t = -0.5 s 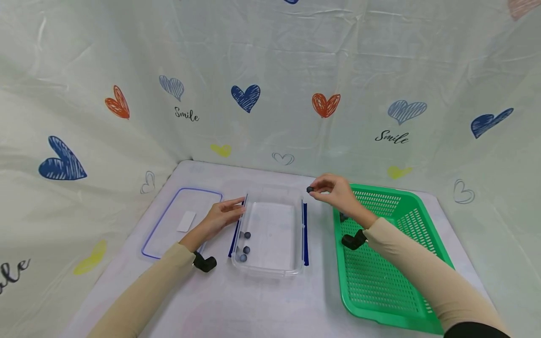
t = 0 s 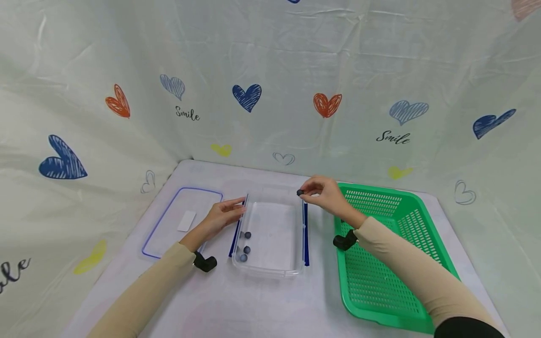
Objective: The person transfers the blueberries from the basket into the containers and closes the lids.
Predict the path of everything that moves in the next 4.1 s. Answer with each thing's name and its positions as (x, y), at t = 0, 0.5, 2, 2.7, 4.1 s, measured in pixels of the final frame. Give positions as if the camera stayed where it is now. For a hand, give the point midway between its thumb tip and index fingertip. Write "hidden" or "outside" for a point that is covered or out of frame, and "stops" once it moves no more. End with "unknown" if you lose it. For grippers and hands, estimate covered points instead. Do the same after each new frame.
blueberry: (300, 192) (294, 197) (280, 222) stops
right hand: (300, 195) (294, 199) (321, 191) (342, 193) (360, 210)

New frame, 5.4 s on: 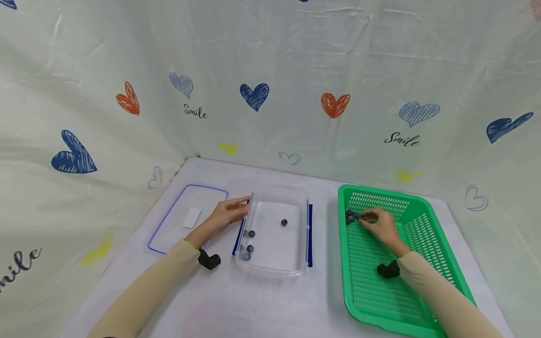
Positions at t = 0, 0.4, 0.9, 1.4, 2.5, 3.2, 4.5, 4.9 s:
blueberry: (358, 217) (358, 217) (361, 215) (364, 212) (356, 197) (338, 192) (299, 202) (291, 209)
right hand: (360, 220) (360, 220) (363, 217) (365, 213) (357, 198) (341, 193) (301, 203) (292, 210)

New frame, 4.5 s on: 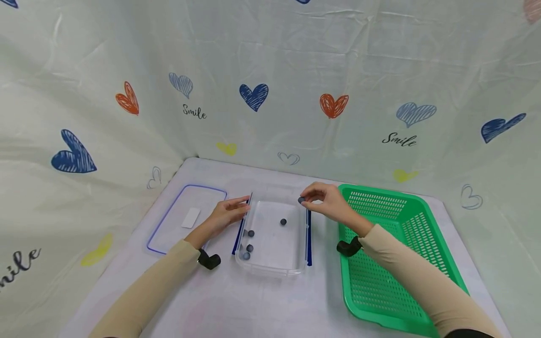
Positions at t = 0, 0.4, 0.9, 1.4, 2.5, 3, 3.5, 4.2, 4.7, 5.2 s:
blueberry: (301, 200) (293, 207) (289, 248) stops
right hand: (301, 202) (291, 210) (290, 213) (299, 206) (343, 196) (351, 202) (357, 205) (360, 211) stops

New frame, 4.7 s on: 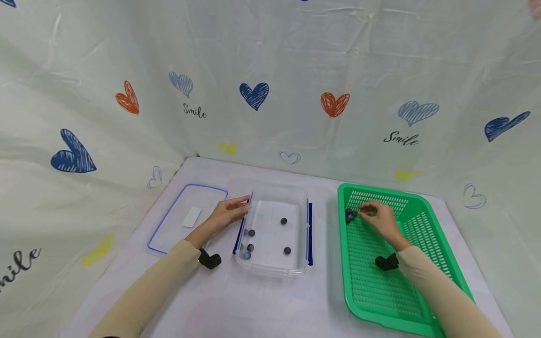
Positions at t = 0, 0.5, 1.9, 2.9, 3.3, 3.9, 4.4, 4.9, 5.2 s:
blueberry: (354, 214) (354, 214) (354, 213) (363, 204) (363, 196) (352, 192) (331, 192) (310, 198) (305, 200)
right hand: (359, 212) (358, 214) (356, 215) (366, 206) (366, 199) (354, 195) (332, 194) (312, 200) (306, 203)

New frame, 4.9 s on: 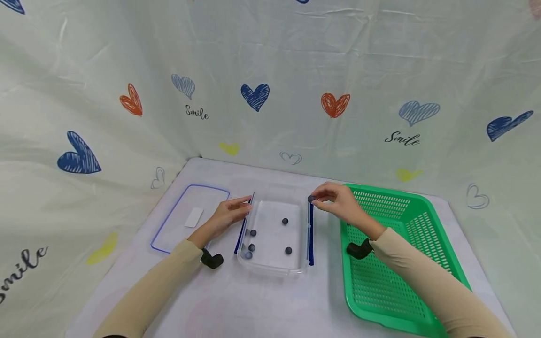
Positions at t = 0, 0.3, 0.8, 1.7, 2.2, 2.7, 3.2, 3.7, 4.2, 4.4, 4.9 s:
blueberry: (310, 198) (306, 200) (300, 203) (299, 223) stops
right hand: (312, 201) (306, 203) (300, 205) (306, 202) (327, 197) (342, 198) (351, 204) (354, 210) (355, 214) (355, 215) (352, 218)

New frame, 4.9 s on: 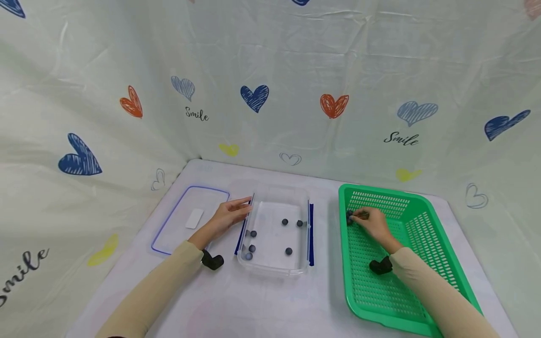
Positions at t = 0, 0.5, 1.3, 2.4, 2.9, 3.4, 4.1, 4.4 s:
blueberry: (352, 219) (351, 218) (355, 216) (364, 201) (357, 192) (340, 190) (300, 201) (294, 205)
right hand: (352, 218) (351, 219) (355, 217) (365, 201) (359, 194) (340, 190) (301, 201) (294, 206)

